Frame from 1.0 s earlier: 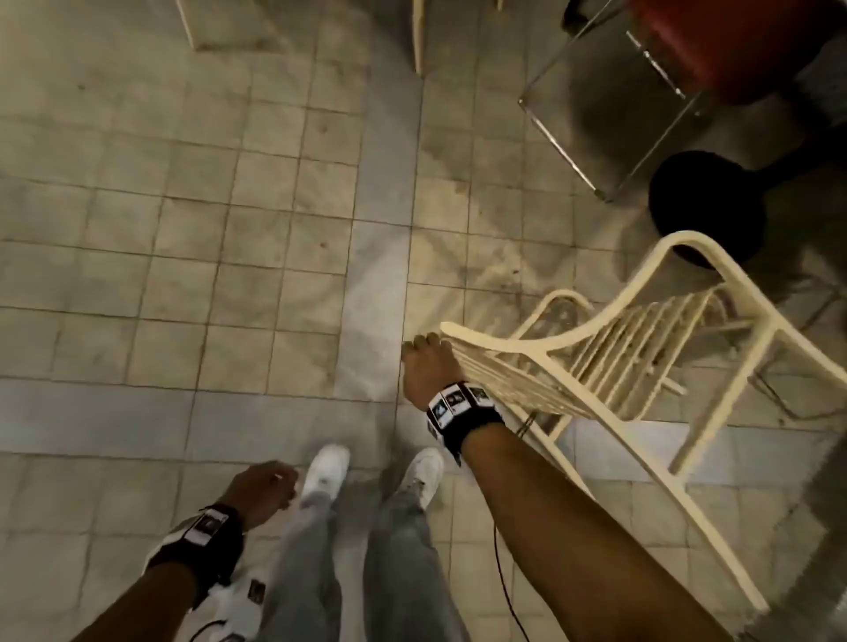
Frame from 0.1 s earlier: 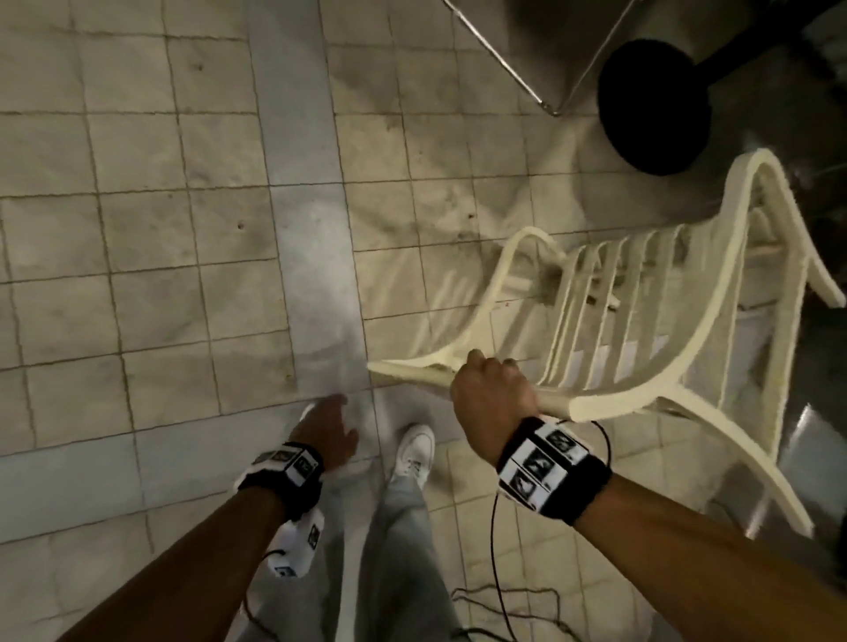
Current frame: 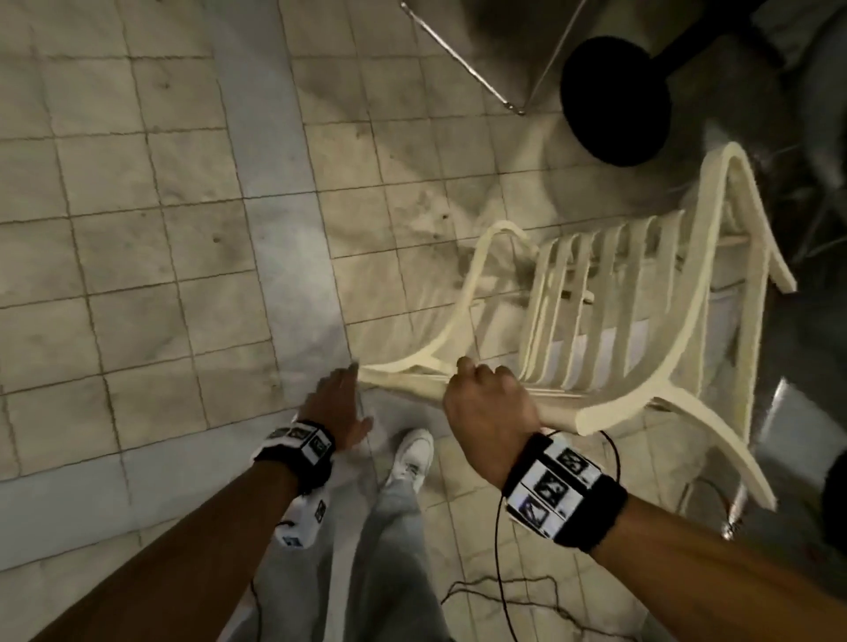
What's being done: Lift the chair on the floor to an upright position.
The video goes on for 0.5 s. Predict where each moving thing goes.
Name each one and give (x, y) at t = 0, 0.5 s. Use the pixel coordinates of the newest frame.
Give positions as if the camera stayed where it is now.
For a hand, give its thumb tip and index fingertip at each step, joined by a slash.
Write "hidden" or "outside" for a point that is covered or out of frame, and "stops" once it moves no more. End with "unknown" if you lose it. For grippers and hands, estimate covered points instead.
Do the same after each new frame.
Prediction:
cream slatted armchair: (596, 318) (704, 384)
left hand: (374, 421)/(355, 368) (453, 406)/(447, 389)
right hand: (480, 418)/(476, 413) (657, 518)/(651, 497)

